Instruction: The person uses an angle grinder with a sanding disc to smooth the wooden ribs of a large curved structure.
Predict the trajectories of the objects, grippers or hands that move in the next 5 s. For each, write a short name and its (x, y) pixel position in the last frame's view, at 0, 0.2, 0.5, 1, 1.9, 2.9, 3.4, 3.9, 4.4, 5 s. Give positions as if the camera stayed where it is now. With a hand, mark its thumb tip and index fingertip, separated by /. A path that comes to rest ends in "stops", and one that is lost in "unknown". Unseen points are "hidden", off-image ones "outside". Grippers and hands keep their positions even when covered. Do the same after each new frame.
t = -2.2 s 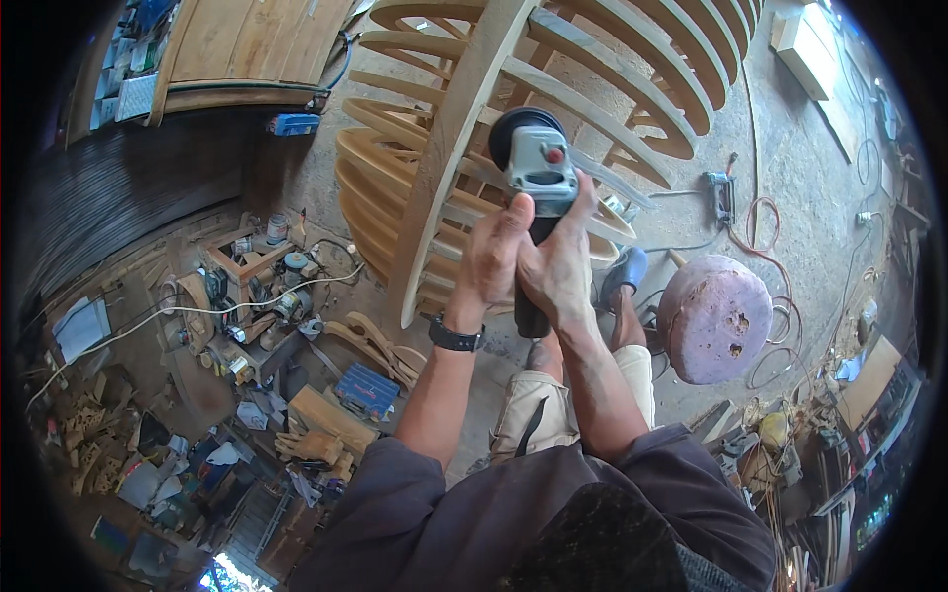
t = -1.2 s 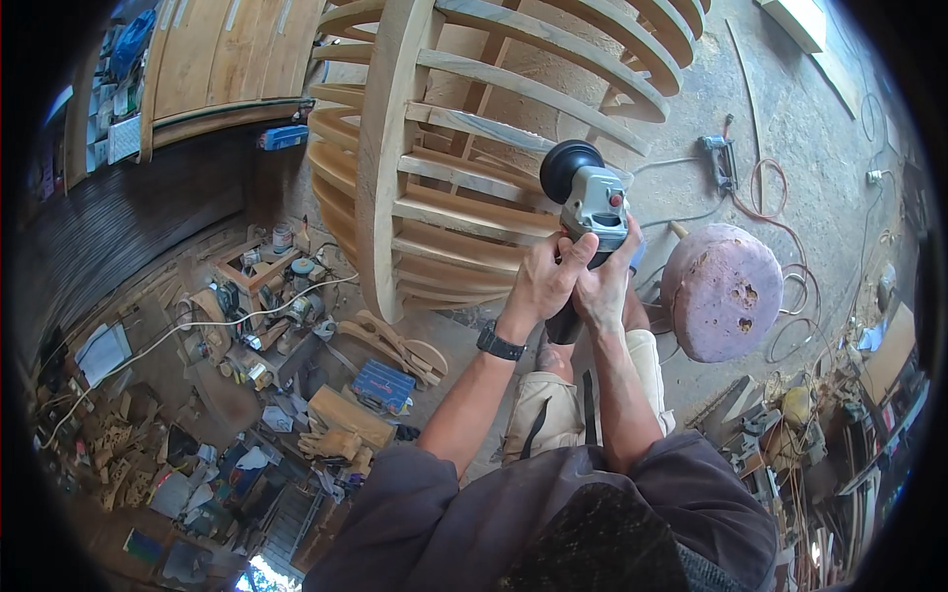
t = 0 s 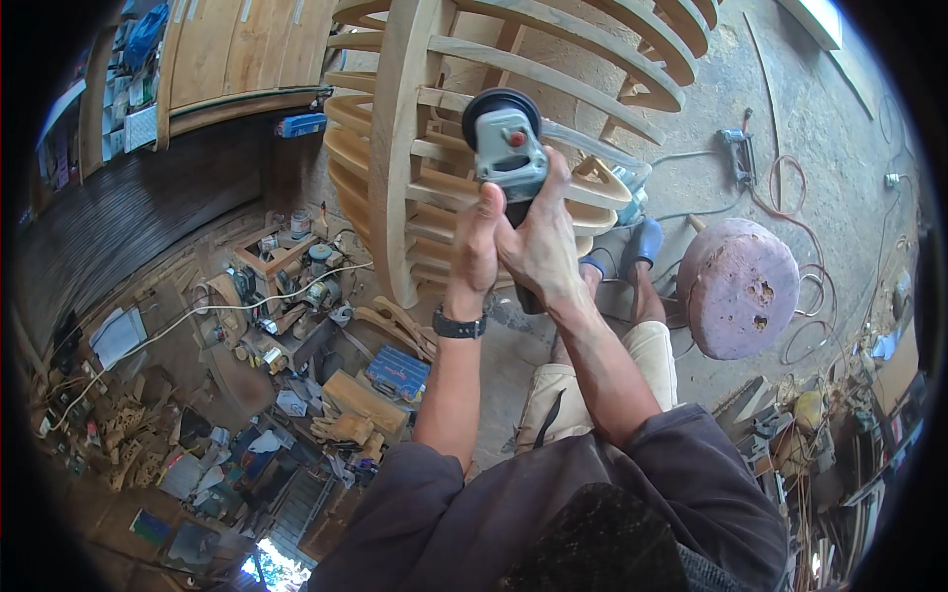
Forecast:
angle grinder with sanding disc: (512, 167) (552, 179) (539, 177) (520, 172) (484, 156) (538, 171) (505, 156) (498, 144) (502, 146) (524, 162)
left hand: (478, 184)/(527, 178) (528, 197)/(553, 214) (507, 192)/(545, 194) (487, 189)/(531, 190) (465, 178)/(521, 177) (518, 188)/(543, 215) (485, 169)/(521, 199) (479, 160)/(519, 192) (481, 157)/(519, 193) (510, 174)/(537, 205)
right hand: (481, 199)/(547, 148) (523, 207)/(589, 158) (509, 205)/(573, 154) (488, 202)/(549, 150) (471, 195)/(528, 136) (509, 202)/(573, 146) (476, 189)/(537, 125) (473, 179)/(536, 117) (471, 176)/(536, 120) (490, 192)/(559, 137)

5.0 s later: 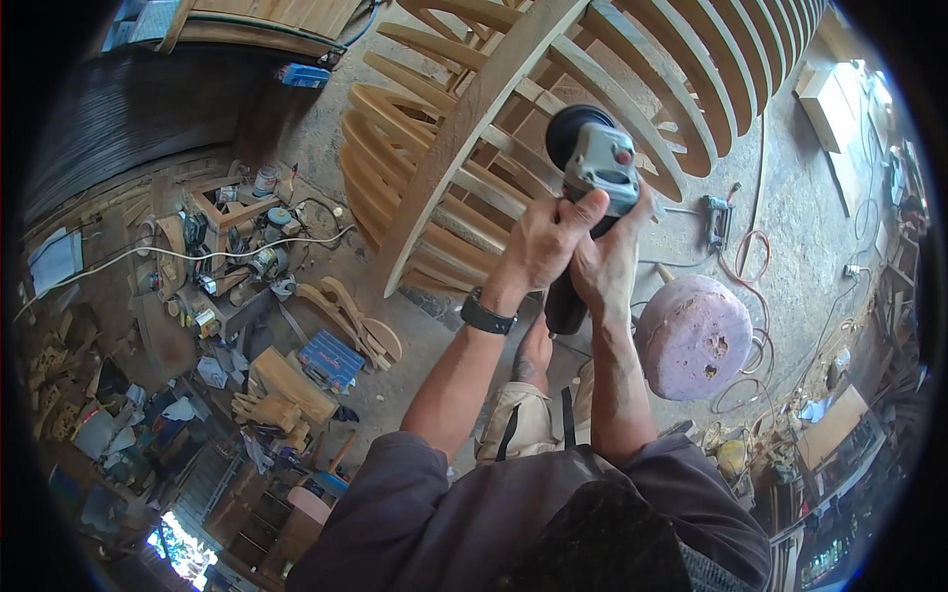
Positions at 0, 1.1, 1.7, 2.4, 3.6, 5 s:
angle grinder with sanding disc: (603, 186) (602, 207) (643, 249) (649, 261) (647, 260) (622, 230)
left hand: (602, 196)/(590, 228) (606, 220)/(601, 230) (655, 271)/(613, 279) (658, 281)/(614, 290) (654, 277)/(616, 290) (635, 252)/(605, 261)
right hand: (567, 204)/(635, 175) (579, 225)/(631, 201) (619, 263)/(657, 249) (629, 265)/(654, 264) (627, 267)/(650, 261) (596, 254)/(638, 228)

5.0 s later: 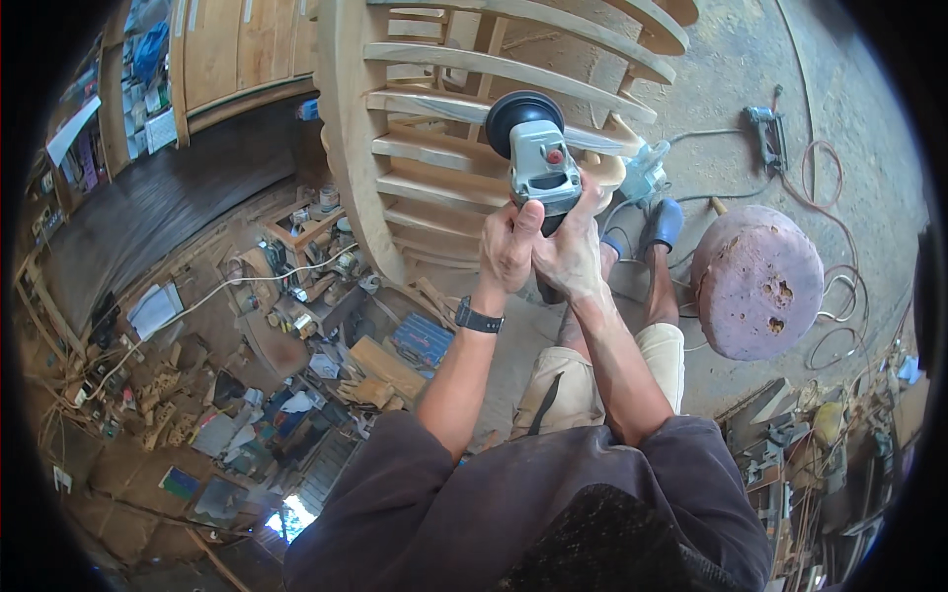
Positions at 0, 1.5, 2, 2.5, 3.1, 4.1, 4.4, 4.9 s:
angle grinder with sanding disc: (545, 182) (530, 183) (463, 167) (462, 168) (453, 159) (462, 158) (456, 153) (430, 144)
left hand: (539, 207)/(547, 219) (494, 204)/(527, 217) (429, 189)/(487, 191) (427, 189)/(478, 206) (420, 176)/(472, 200) (433, 177)/(483, 199) (421, 166)/(475, 193) (399, 162)/(464, 179)
right hand: (518, 217)/(579, 172) (497, 213)/(571, 170) (438, 201)/(504, 143) (429, 198)/(494, 143) (426, 186)/(485, 135) (428, 183)/(493, 133) (423, 178)/(491, 125) (412, 168)/(478, 113)

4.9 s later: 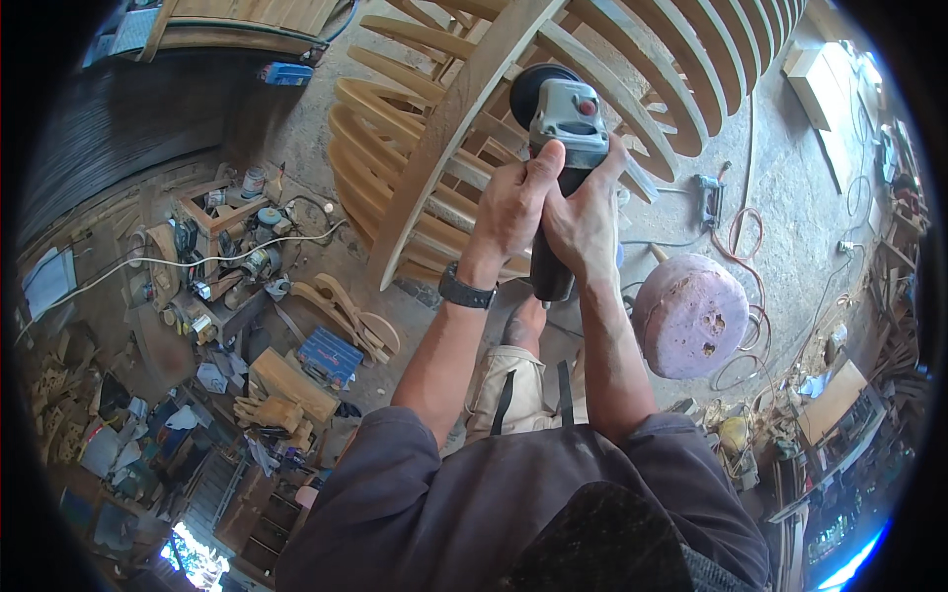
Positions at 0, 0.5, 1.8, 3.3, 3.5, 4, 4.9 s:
angle grinder with sanding disc: (567, 145) (585, 165) (626, 205) (616, 216) (606, 195) (601, 194) (609, 201)
left hand: (559, 150)/(571, 189) (575, 177)/(572, 210) (621, 216)/(601, 231) (616, 226)/(590, 243) (588, 195)/(582, 217) (584, 199)/(589, 209) (600, 210)/(589, 230)
right hand: (545, 160)/(612, 137) (554, 188)/(622, 162) (602, 223)/(643, 194) (587, 230)/(646, 210) (575, 208)/(629, 185) (575, 214)/(630, 185) (582, 223)/(641, 196)

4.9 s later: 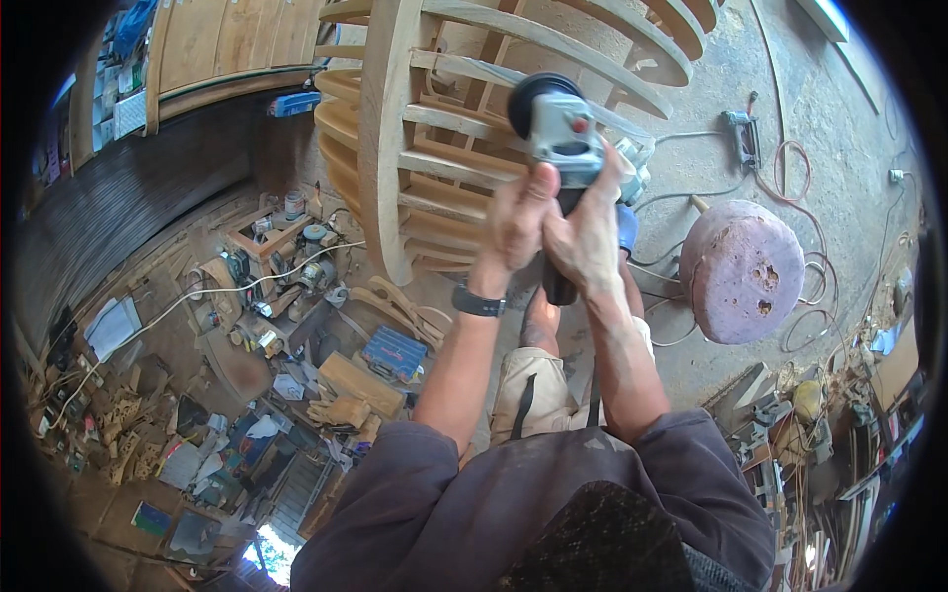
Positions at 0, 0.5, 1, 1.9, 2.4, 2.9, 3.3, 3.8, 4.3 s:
angle grinder with sanding disc: (567, 154) (484, 115) (581, 159) (512, 118) (488, 103) (512, 114) (496, 106) (501, 111) (476, 114)
left hand: (546, 167)/(564, 191) (454, 129)/(504, 123) (567, 175)/(572, 197) (479, 136)/(534, 149) (460, 124)/(519, 141) (473, 124)/(530, 146) (462, 118)/(522, 133) (467, 130)/(522, 157) (451, 119)/(522, 122)
right hand: (540, 186)/(608, 140) (463, 151)/(537, 96) (552, 186)/(615, 147) (479, 148)/(545, 94) (461, 142)/(529, 89) (477, 140)/(547, 93) (468, 135)/(536, 86) (474, 145)/(541, 99) (461, 152)/(528, 94)

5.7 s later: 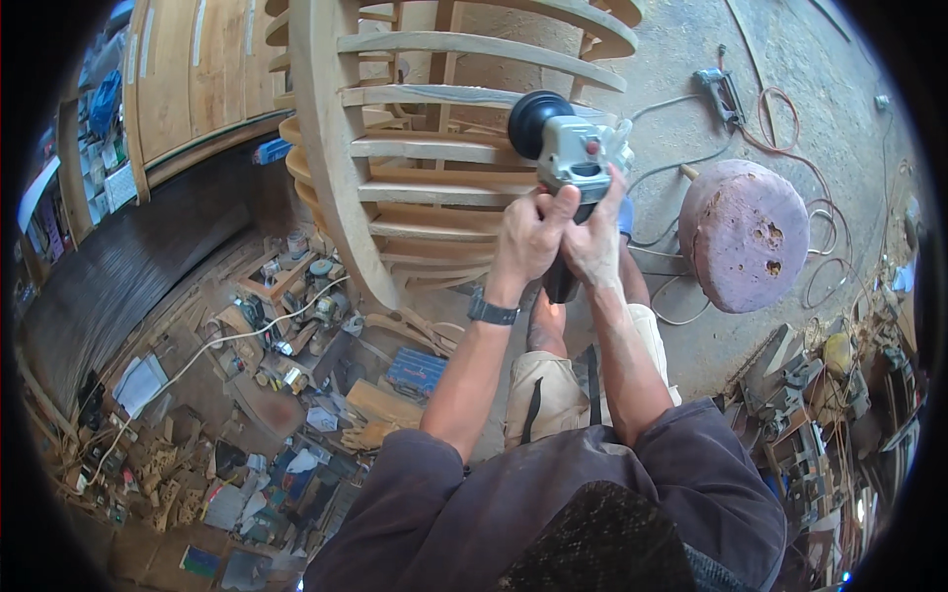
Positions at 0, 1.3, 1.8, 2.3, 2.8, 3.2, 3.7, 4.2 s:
angle grinder with sanding disc: (576, 172) (625, 170) (602, 164) stops
left hand: (569, 190)/(558, 205) (639, 189)/(602, 212) (610, 186)/(576, 215) stops
right hand: (542, 195)/(601, 155) (592, 185)/(633, 170) (570, 186)/(617, 168) stops

